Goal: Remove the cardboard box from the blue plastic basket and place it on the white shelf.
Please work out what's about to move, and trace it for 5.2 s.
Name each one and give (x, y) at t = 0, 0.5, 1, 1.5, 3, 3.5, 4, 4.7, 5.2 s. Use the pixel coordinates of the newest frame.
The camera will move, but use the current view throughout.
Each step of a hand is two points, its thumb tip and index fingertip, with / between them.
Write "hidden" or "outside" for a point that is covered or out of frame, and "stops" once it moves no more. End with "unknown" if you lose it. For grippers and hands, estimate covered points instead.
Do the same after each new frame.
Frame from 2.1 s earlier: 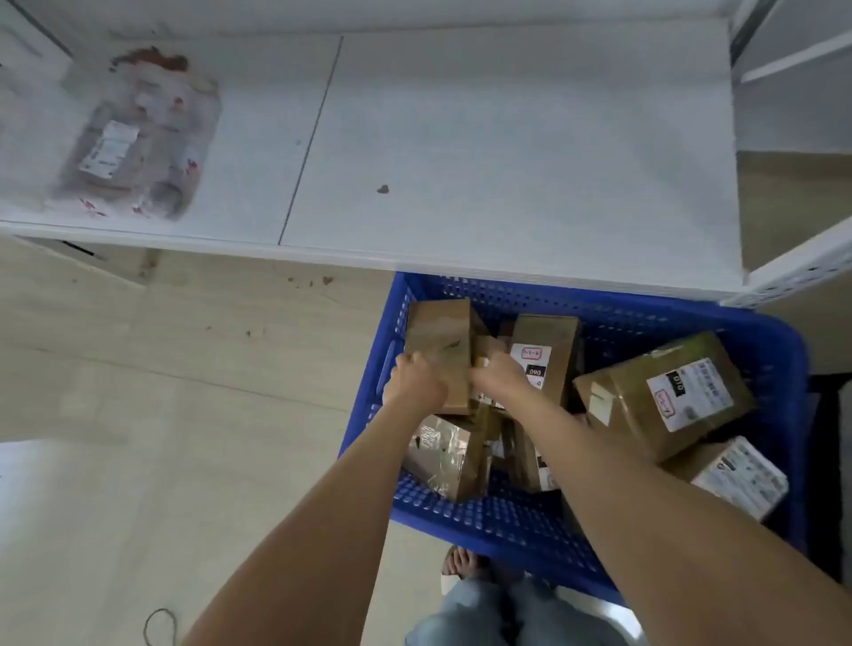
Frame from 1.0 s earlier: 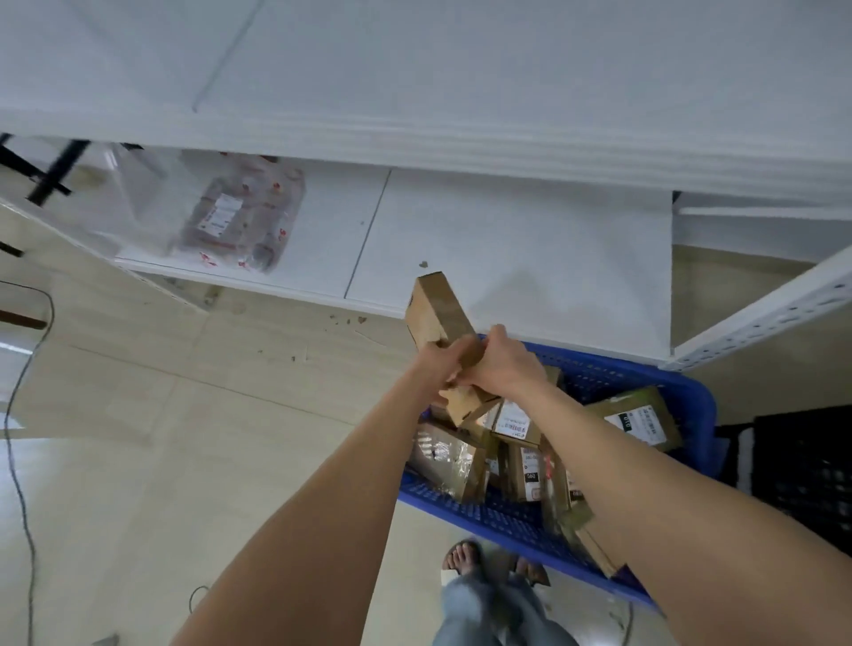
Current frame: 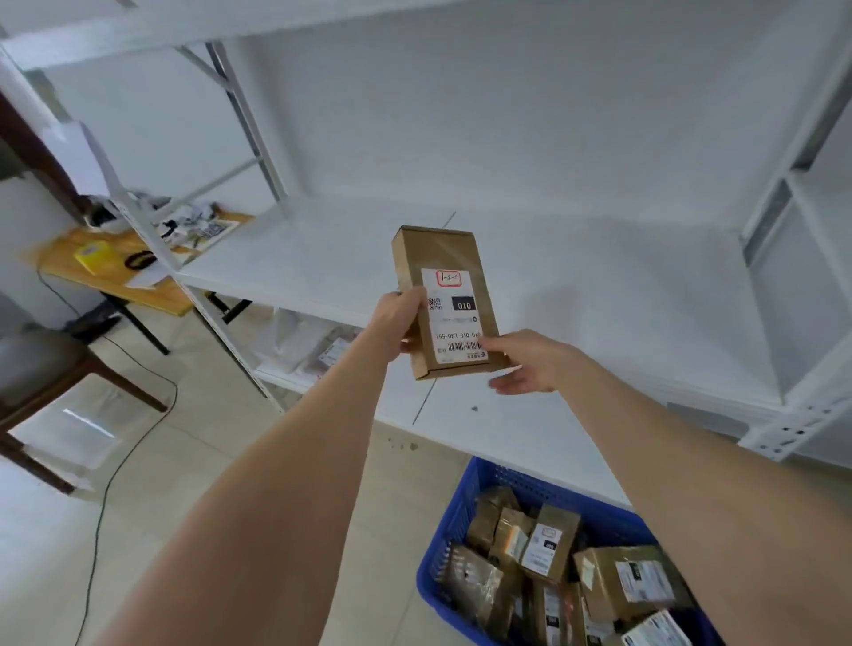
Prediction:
flat brown cardboard box with white label: (449, 301) (464, 282) (487, 290) (472, 236) (255, 197) (221, 181) (178, 180) (153, 189) (189, 211)
left hand: (425, 306)/(430, 310) (416, 253)/(373, 212) (470, 288)/(461, 260) (443, 247)/(443, 242) (233, 205)/(239, 203) (200, 190)/(208, 186) (153, 185)/(164, 180) (129, 198)/(140, 191) (168, 223)/(177, 215)
right hand: (473, 343)/(479, 357) (503, 272)/(525, 243) (512, 228)/(539, 192) (505, 324)/(505, 311) (265, 256)/(274, 245) (228, 234)/(242, 228) (180, 234)/(195, 227) (167, 244)/(172, 235) (201, 254)/(197, 253)

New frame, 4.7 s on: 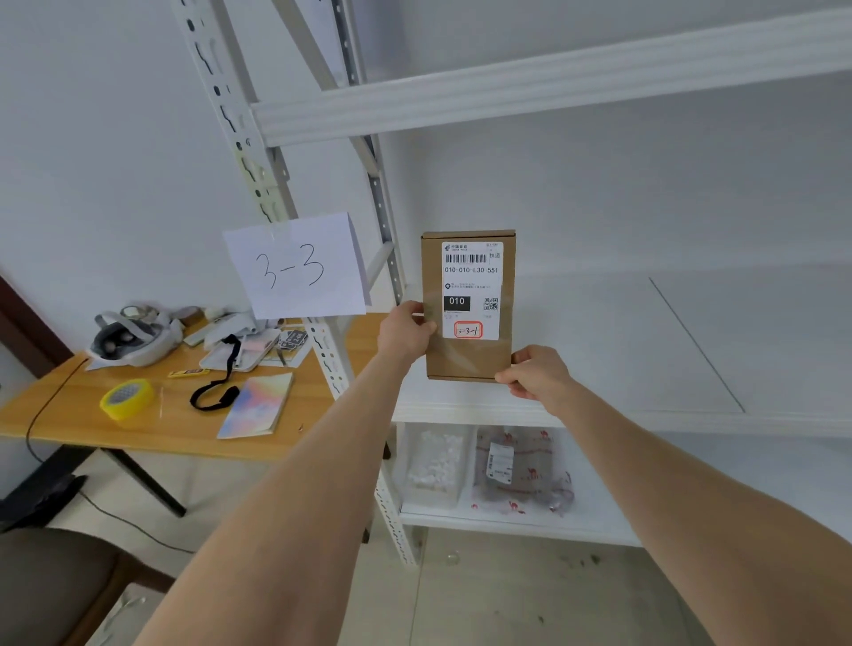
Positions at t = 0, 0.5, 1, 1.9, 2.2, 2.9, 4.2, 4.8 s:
flat brown cardboard box with white label: (469, 305) (457, 334) (453, 360) (450, 362) (448, 361) (450, 345) (452, 328) (434, 330)
left hand: (429, 324)/(425, 311) (424, 350)/(421, 336) (421, 367)/(419, 360) (421, 348)/(413, 295) (413, 347)/(419, 306) (419, 327)/(423, 297) (424, 322)/(426, 290) (466, 322)/(472, 294)
right hand: (499, 381)/(510, 367) (485, 385)/(482, 385) (474, 394)/(470, 397) (455, 338)/(464, 298) (463, 340)/(460, 314) (466, 323)/(462, 301) (463, 328)/(468, 290) (511, 338)/(511, 300)

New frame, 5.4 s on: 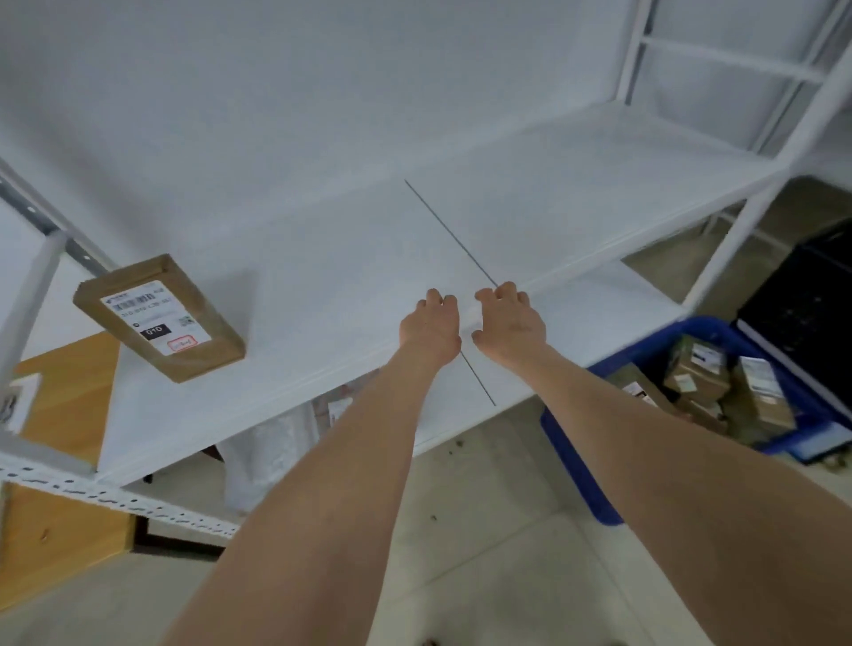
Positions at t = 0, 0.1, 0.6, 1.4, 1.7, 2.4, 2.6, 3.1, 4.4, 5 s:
wide cardboard box wrapped in yellowish tape: (699, 369) (699, 369) (699, 369) (699, 369) (699, 369) (682, 383) (670, 383) (677, 357) (606, 172) (600, 160)
left hand: (445, 333)/(446, 300) (500, 336)/(498, 305) (672, 355)/(663, 327) (722, 330)/(708, 318) (724, 347)/(713, 344) (688, 375)/(668, 378) (681, 378)/(664, 381) (707, 336)/(685, 355) (652, 135)/(600, 136) (637, 137)/(605, 128)
right hand: (482, 329)/(482, 290) (533, 333)/(533, 297) (705, 356)/(703, 327) (742, 329)/(742, 322) (744, 351)/(746, 352) (703, 381)/(707, 386) (704, 383)/(705, 384) (731, 337)/(722, 337) (704, 208)/(680, 200) (702, 203)/(687, 188)

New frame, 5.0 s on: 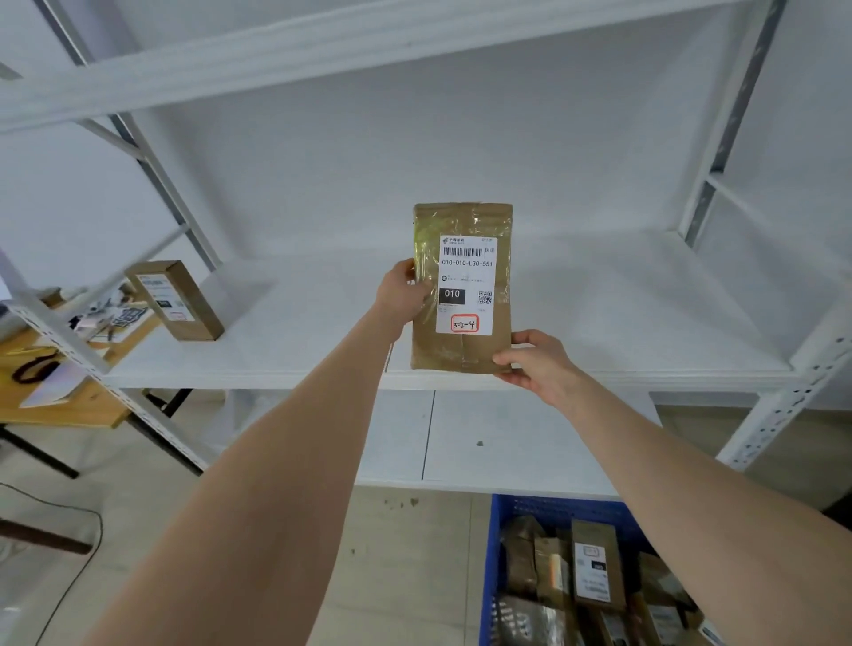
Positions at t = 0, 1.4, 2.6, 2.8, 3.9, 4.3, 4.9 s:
wide cardboard box wrapped in yellowish tape: (462, 288) (25, 28) outside outside outside outside outside
left hand: (427, 282)/(421, 265) outside outside outside outside outside outside
right hand: (494, 362)/(502, 343) (113, 146)/(153, 110) outside outside (163, 1)/outside (172, 6)/outside outside

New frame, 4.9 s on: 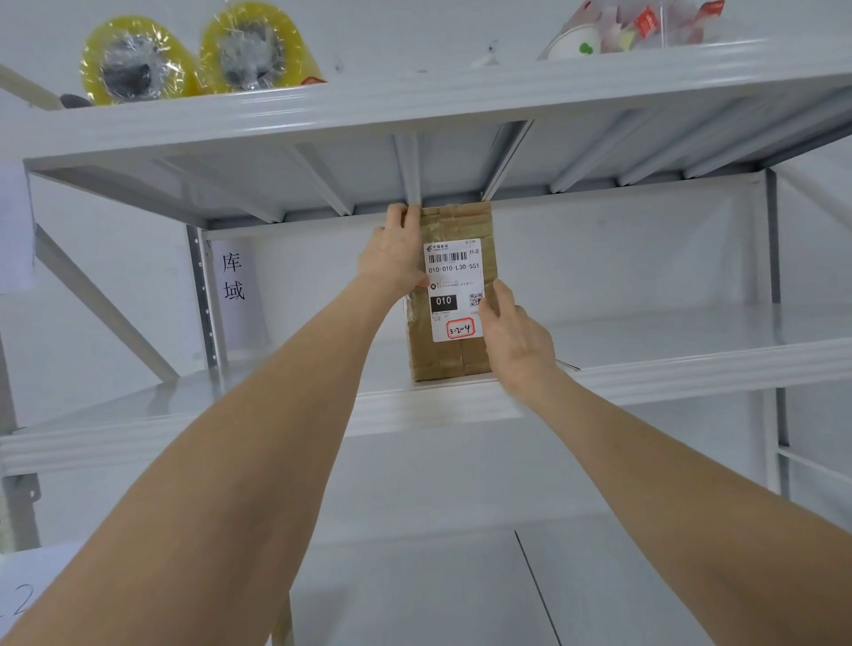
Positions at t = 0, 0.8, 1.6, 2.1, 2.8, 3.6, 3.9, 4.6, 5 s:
wide cardboard box wrapped in yellowish tape: (451, 292) (451, 293) (447, 292) (441, 287) (439, 307) stops
left hand: (429, 282)/(415, 212) (426, 282)/(419, 226) (415, 283)/(416, 223) (444, 319)/(442, 283) (589, 528)/(591, 489) outside outside outside outside
right hand: (499, 334)/(491, 292) (493, 321)/(485, 300) (494, 340)/(476, 312) (504, 354)/(496, 321) (671, 548)/(650, 500) outside outside outside outside

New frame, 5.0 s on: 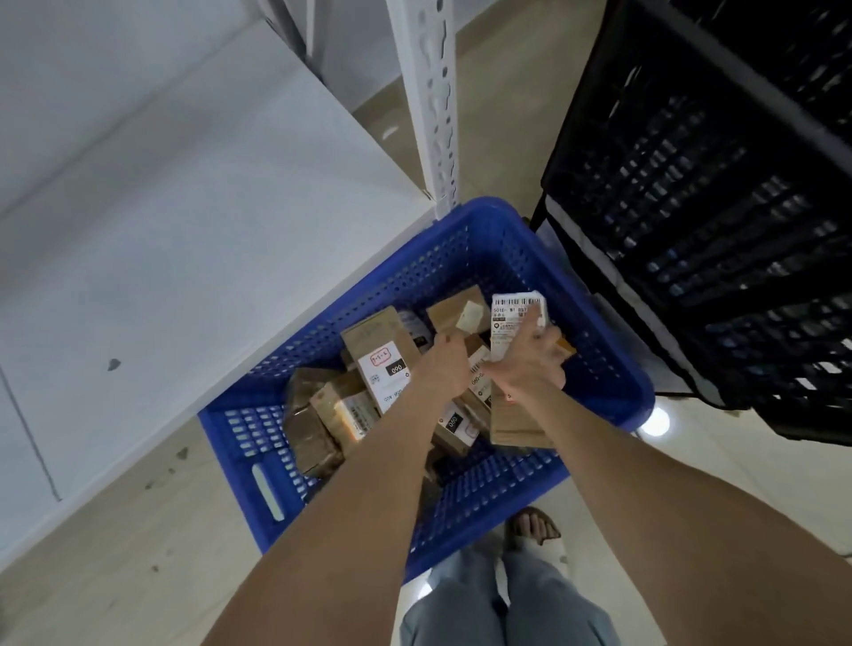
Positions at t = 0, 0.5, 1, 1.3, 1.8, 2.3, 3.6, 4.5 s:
long narrow cardboard box with white label: (520, 369) (428, 343) (158, 376) hidden hidden hidden hidden hidden
left hand: (458, 362)/(458, 332) (371, 323)/(362, 314) (70, 241)/(171, 233) unknown
right hand: (479, 367)/(538, 303) (422, 333)/(466, 292) (147, 243)/(299, 244) unknown

